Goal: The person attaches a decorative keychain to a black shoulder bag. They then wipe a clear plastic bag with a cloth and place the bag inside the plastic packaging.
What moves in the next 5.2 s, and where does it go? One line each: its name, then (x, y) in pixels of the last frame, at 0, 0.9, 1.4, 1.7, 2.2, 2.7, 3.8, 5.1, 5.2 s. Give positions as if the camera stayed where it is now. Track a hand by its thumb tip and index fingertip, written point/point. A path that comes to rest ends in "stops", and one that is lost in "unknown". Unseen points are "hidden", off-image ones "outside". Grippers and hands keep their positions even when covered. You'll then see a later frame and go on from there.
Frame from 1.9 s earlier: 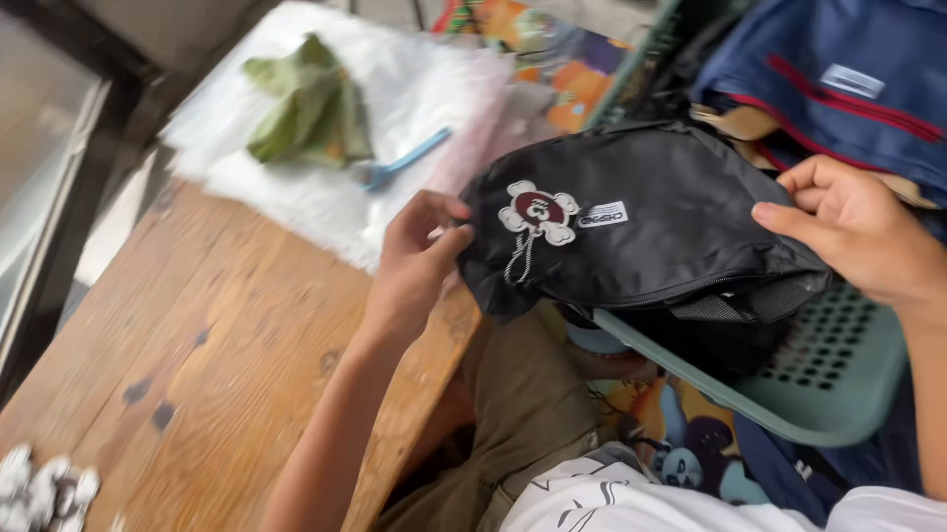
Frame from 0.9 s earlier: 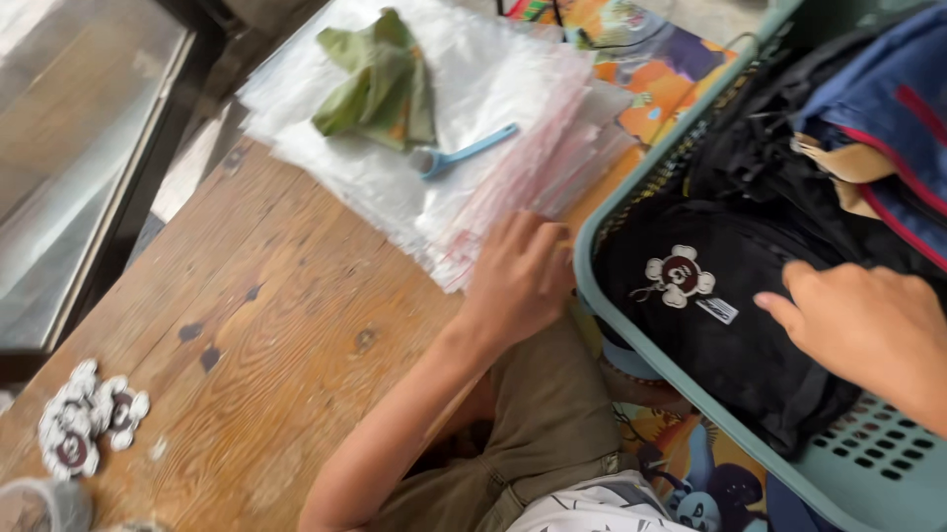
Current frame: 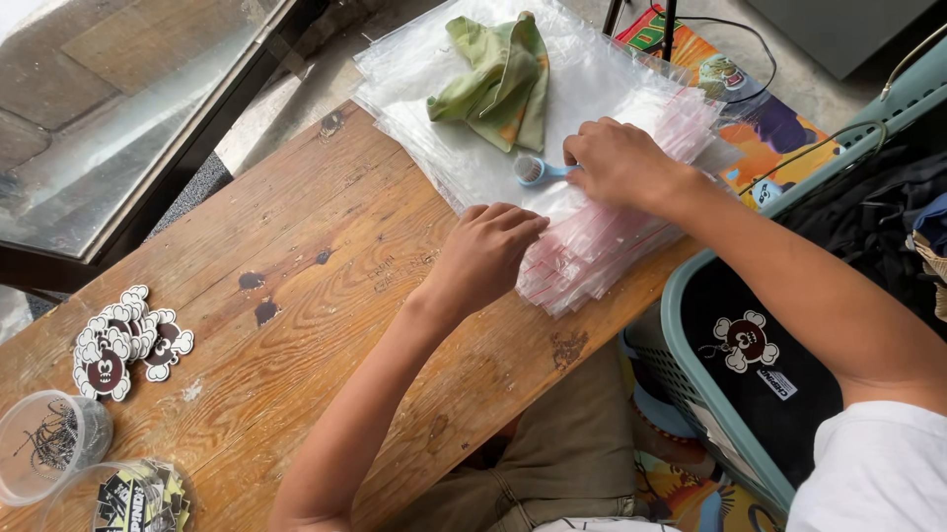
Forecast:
small blue brush: (556, 171) (583, 129) (607, 132) (595, 121) (572, 133) (563, 79) (489, 147) stops
green cloth: (496, 83) (472, 137) (470, 137) (451, 161) (430, 202) (397, 241) (315, 269) (359, 450) (336, 400)
clear zip plastic bag: (555, 174) (519, 198) (515, 196) (475, 228) (446, 265) (406, 305) (383, 308) (367, 316) (361, 315)
left hand: (532, 238)/(542, 234) (420, 273)/(430, 273) (408, 272)/(418, 265) (370, 301)/(383, 292) (335, 343)/(352, 334) (292, 386)/(305, 376) (325, 414)/(310, 393) (282, 368)/(230, 326) (294, 379)/(222, 330)
right hand: (570, 173)/(573, 161) (600, 144)/(616, 134) (601, 173)/(635, 142) (610, 156)/(625, 122) (561, 164)/(605, 124) (572, 103)/(595, 101) (396, 324)/(374, 267) (366, 427)/(324, 437) (344, 381)/(310, 376)

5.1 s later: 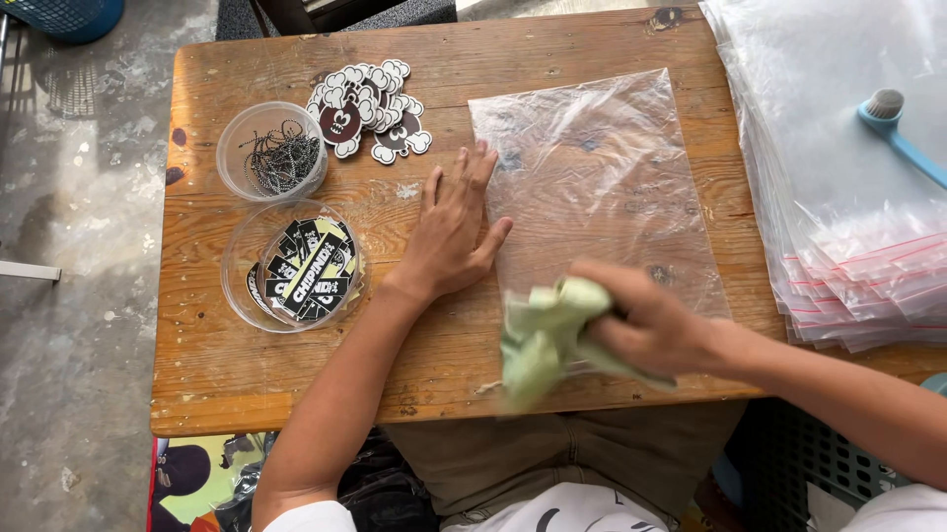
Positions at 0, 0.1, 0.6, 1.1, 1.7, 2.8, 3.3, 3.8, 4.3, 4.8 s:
green cloth: (555, 337) (557, 279) (503, 249) (471, 78) (524, 289) (596, 159) (582, 230) (596, 272) (679, 297) (569, 287)
clear zip plastic bag: (595, 222) (591, 217) (588, 210) (583, 210) (591, 241) (593, 243) (594, 240) (586, 245) (577, 243) (587, 241)
left hand: (509, 220)/(494, 151) (510, 236)/(489, 151) (479, 291)/(457, 174) (513, 275)/(467, 172) (511, 326)/(492, 196) (532, 325)/(498, 195) (527, 345)/(505, 204) (527, 341)/(511, 208) (525, 347)/(516, 212) (499, 234)/(511, 202)
right hand: (590, 322)/(554, 307) (596, 269)/(572, 245) (512, 231)/(497, 213) (480, 69)/(490, 60) (542, 274)/(514, 254) (620, 153)/(614, 124) (593, 238)/(584, 208) (617, 280)/(605, 240) (697, 312)/(693, 275) (596, 295)/(567, 258)

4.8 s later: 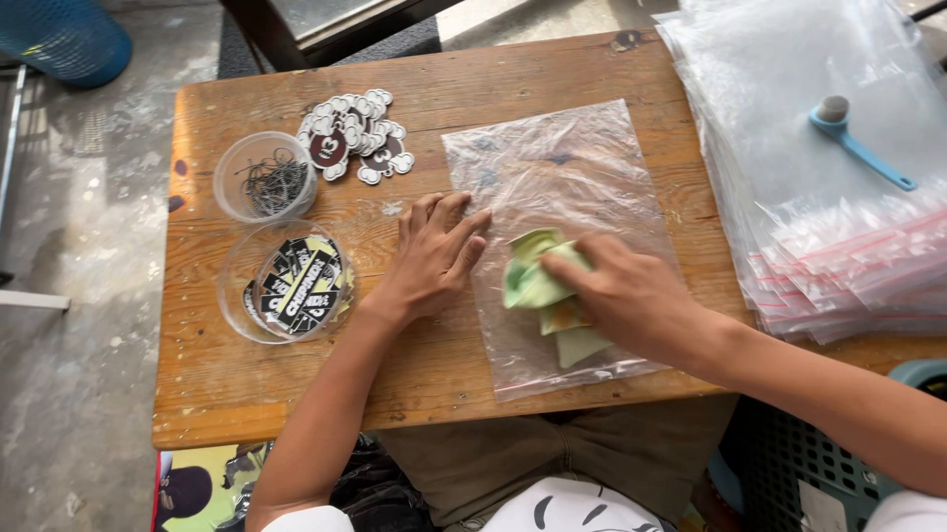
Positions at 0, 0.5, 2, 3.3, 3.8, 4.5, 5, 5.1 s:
green cloth: (550, 290) (490, 382) (494, 125) (551, 267) (607, 201) (606, 105) (482, 172) (496, 139)
left hand: (481, 242)/(493, 213) (480, 236)/(487, 207) (510, 330)/(469, 210) (508, 342)/(485, 224) stops
right hand: (575, 296)/(545, 262) (494, 395)/(471, 358) (494, 110)/(497, 96) (555, 270)/(545, 237) (612, 208)/(614, 174) (602, 101)/(619, 92) (490, 175)/(485, 147) (498, 140)/(498, 118)

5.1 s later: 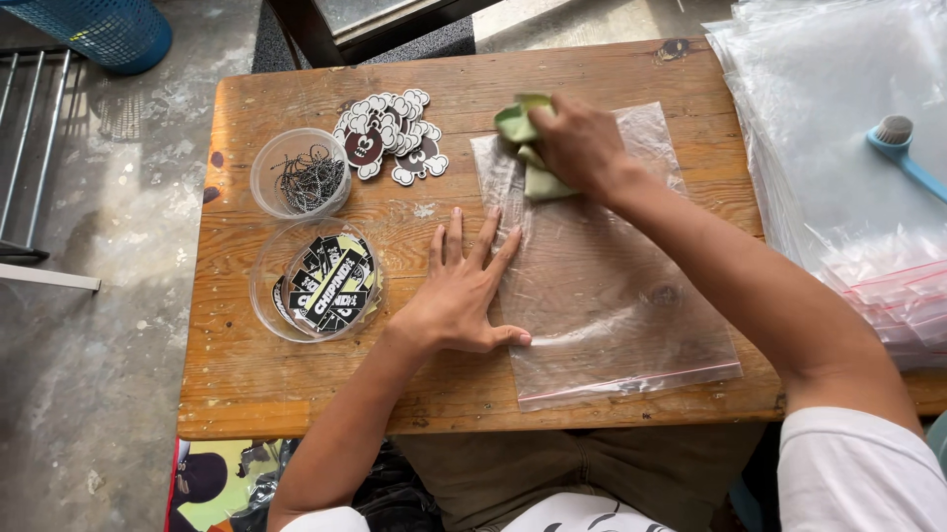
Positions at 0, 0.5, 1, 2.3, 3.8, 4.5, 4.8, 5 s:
green cloth: (531, 145) (509, 232) (551, 435) (678, 358) (595, 216) (591, 143) (509, 244) (520, 335)
left hand: (536, 351)/(515, 234) (512, 234)/(479, 172) (516, 237)/(484, 179) (542, 277)/(559, 224) (564, 313)/(542, 217) (533, 258)/(507, 195) (510, 238)/(481, 178) (511, 241)/(485, 179)
right hand: (534, 147)/(535, 124) (510, 236)/(510, 209) (564, 435)/(532, 416) (683, 366)/(674, 331) (586, 215)/(604, 183) (583, 142)/(601, 104) (505, 246)/(501, 219) (525, 343)/(509, 314)

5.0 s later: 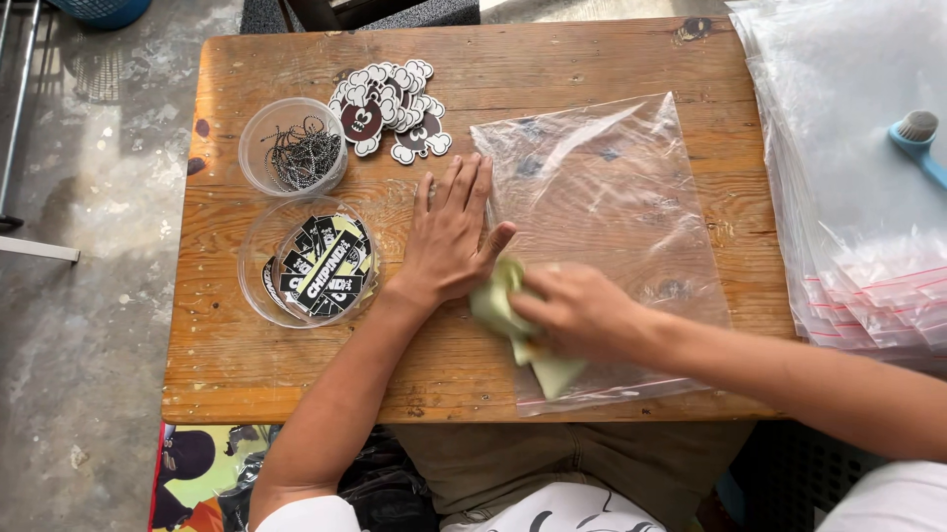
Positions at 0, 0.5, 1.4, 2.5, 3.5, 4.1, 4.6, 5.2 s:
green cloth: (521, 325) (560, 235) (687, 119) (732, 259) (904, 215) (800, 237) (593, 300) (524, 417)
clear zip plastic bag: (601, 251) (602, 254) (600, 255) (612, 260) (647, 257) (614, 247) stops
left hand: (516, 227)/(490, 160) (512, 230)/(498, 176) (512, 233)/(498, 174) (549, 361)/(589, 295) (536, 148)/(551, 179) (534, 173)/(539, 168) (494, 228)/(513, 197) (500, 228)/(513, 191)
right hand: (526, 334)/(511, 303) (565, 242)/(551, 208) (694, 115)/(713, 106) (733, 252)/(745, 219) (911, 212)/(897, 215) (816, 230)/(808, 235) (594, 299)/(584, 262) (527, 435)/(510, 406)

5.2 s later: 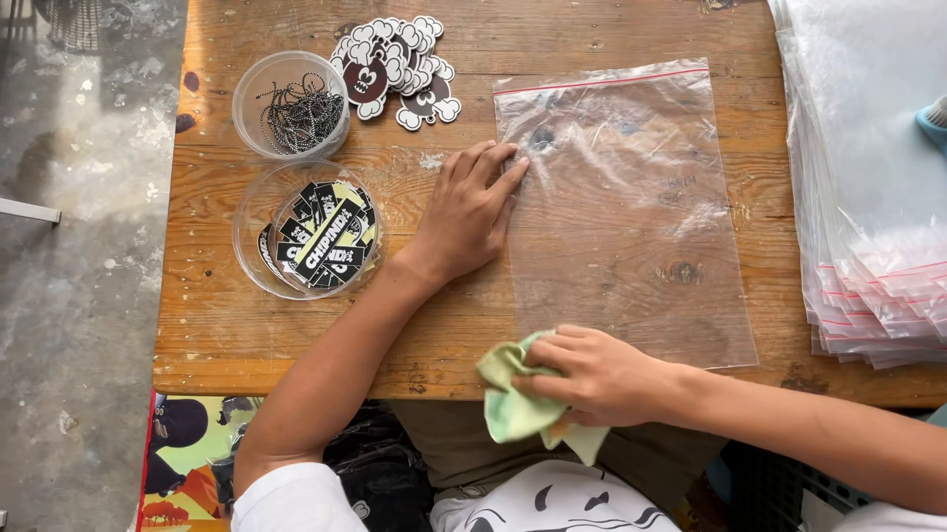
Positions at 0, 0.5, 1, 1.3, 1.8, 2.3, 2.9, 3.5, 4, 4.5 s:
green cloth: (530, 396) (514, 230) (528, 90) (534, 245) (650, 75) (550, 267) (649, 205) (731, 246) (722, 277) (521, 300)
left hand: (510, 201)/(526, 162) (539, 307)/(489, 166) (537, 307)/(502, 158) (546, 306)/(508, 156) (541, 316)/(523, 167) (540, 313)/(522, 180) (544, 325)/(521, 181) (545, 324)/(523, 179) (543, 323)/(521, 181) (519, 215)/(526, 185)
right hand: (532, 414)/(516, 385) (515, 233)/(504, 200) (539, 85)/(532, 52) (523, 241)/(540, 220) (636, 76)/(667, 61) (547, 274)/(544, 240) (645, 220)/(665, 177) (723, 261)/(746, 217) (717, 292)/(738, 248) (512, 312)/(507, 279)

